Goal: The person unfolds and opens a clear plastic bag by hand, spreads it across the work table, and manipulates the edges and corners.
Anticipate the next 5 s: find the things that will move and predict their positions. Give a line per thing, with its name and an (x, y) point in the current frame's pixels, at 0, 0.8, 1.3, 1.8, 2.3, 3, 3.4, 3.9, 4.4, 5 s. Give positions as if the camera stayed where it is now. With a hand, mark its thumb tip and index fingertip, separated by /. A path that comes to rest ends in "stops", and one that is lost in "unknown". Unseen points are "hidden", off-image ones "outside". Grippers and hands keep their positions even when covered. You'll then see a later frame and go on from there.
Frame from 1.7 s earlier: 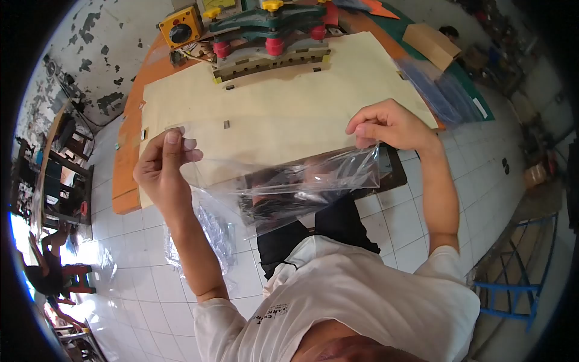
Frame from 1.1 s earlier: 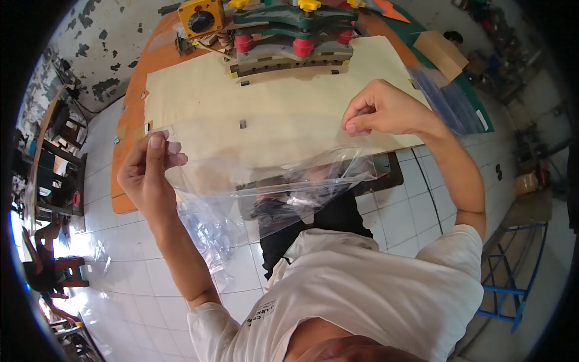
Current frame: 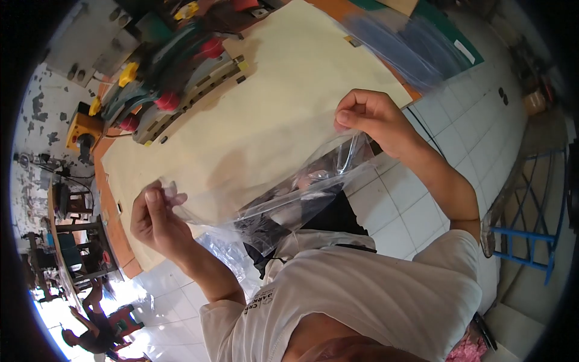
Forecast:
clear plastic bag: (270, 186) (251, 215) (235, 196) (237, 194) (213, 240) (303, 316) (391, 269) (402, 224) (228, 244) (220, 253)
left hand: (147, 192)/(154, 182) (172, 228)/(179, 220) (144, 191)/(152, 184) (154, 175)/(162, 170) (135, 209)/(144, 198) (283, 282)/(190, 182) (348, 279)/(290, 241) (291, 310)/(313, 235) (189, 272)/(174, 225) (183, 282)/(184, 258)
right hand: (338, 119)/(338, 121) (335, 132)/(337, 135) (313, 114)/(313, 114) (310, 110)/(310, 110) (356, 217)/(344, 199) (283, 295)/(253, 293) (503, 211)/(495, 188) unknown

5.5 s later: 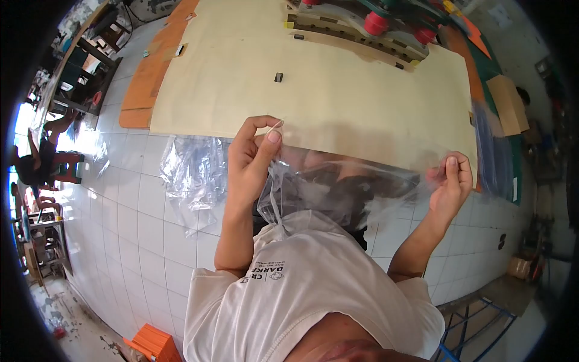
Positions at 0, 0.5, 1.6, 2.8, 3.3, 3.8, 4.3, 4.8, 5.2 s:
clear plastic bag: (346, 179) (358, 160) (356, 157) (359, 159) (365, 155) (356, 156) stops
left hand: (276, 130)/(283, 129) (293, 110)/(292, 106) (303, 122)/(297, 109) (293, 116)/(296, 118) (298, 110)/(307, 113) (301, 109)/(303, 99) (292, 99)/(294, 102) (293, 100)/(291, 102) (296, 107)/(290, 95)
right hand: (454, 155)/(447, 156) (445, 137)/(438, 136) (449, 128)/(440, 126) (449, 128)/(442, 127) (451, 119)/(444, 118) (453, 120)/(445, 119) (449, 122)/(442, 121) (452, 123)/(445, 122) (454, 123)/(447, 121)

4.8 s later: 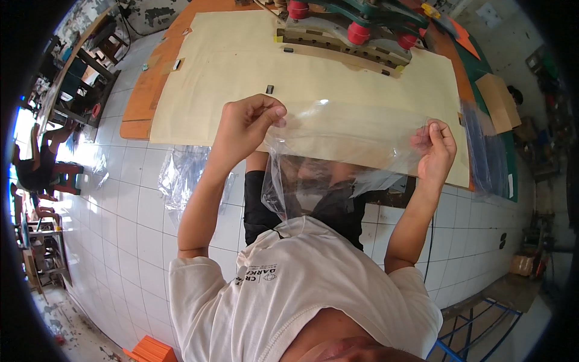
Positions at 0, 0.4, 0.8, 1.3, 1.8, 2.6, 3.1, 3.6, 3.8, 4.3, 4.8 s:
left hand: (281, 109)/(280, 111) (284, 115)/(278, 104) (273, 125)/(273, 118) (273, 124)/(270, 122) (274, 114)/(272, 118) (273, 103)/(271, 112) (274, 130)/(277, 127) (280, 120)/(280, 118) (284, 116)/(284, 108) (287, 105)/(283, 89) (286, 104)/(288, 101)
right hand: (436, 122)/(429, 122) (437, 121)/(430, 120) (443, 118)/(435, 117) (440, 120)/(432, 120) (434, 130)/(426, 129) (426, 126)/(417, 125) (432, 126)/(425, 126) (435, 127)/(428, 126) (437, 128)/(430, 127) (439, 130)/(432, 130) (441, 132)/(433, 132)

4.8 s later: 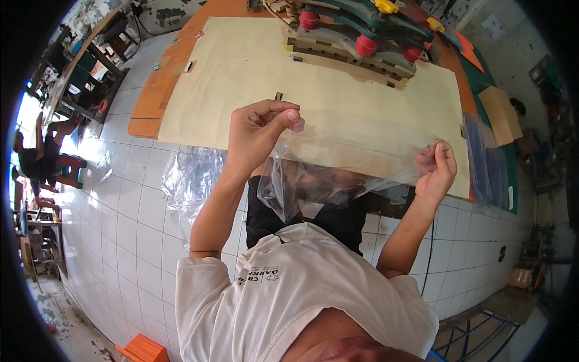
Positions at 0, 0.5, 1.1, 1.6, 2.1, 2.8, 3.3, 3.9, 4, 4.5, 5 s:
clear plastic bag: (338, 165) (337, 166) (338, 167) (344, 165) (350, 148) (355, 153) (356, 148) (360, 147) (359, 147) (350, 144) (351, 147)
left hand: (295, 111)/(297, 109) (286, 107)/(288, 113) (278, 113)/(272, 118) (282, 108)/(282, 104) (309, 97)/(307, 99) (308, 88)/(300, 92) (304, 88)/(299, 94) (306, 91)/(304, 93) (301, 95)/(298, 92) (292, 82)/(291, 75) (298, 86)/(296, 71)
right hand: (442, 143)/(434, 143) (442, 144)/(436, 145) (441, 141)/(434, 140) (446, 137)/(438, 136) (461, 116)/(450, 115) (454, 118)/(441, 106) (450, 116)/(437, 109) (453, 116)/(444, 111) (457, 118)/(448, 114) (469, 130)/(460, 126) (474, 137)/(465, 133)

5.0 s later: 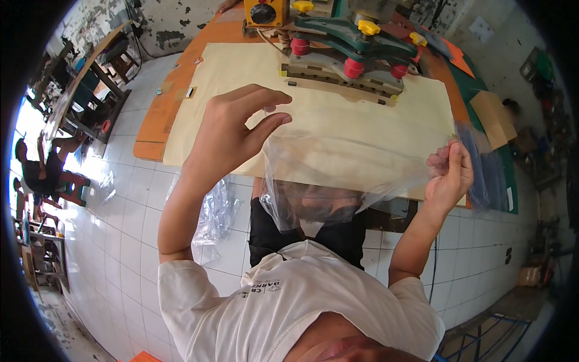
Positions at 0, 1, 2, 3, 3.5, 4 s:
clear plastic bag: (340, 167) (346, 169) (340, 175) (346, 177) (346, 177) (341, 183)
left hand: (288, 115)/(287, 101) (281, 120)/(283, 112) (280, 136)/(279, 131) (289, 140)/(292, 127) (288, 141)/(286, 130) (285, 127)/(285, 132)

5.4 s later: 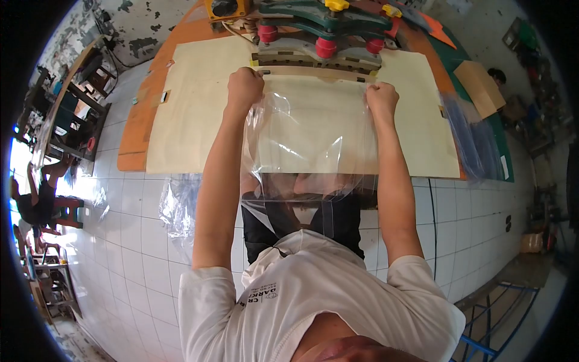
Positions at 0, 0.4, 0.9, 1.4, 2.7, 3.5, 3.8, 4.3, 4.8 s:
clear plastic bag: (309, 149) (309, 141) (309, 133) (305, 135) (307, 132) (306, 130) stops

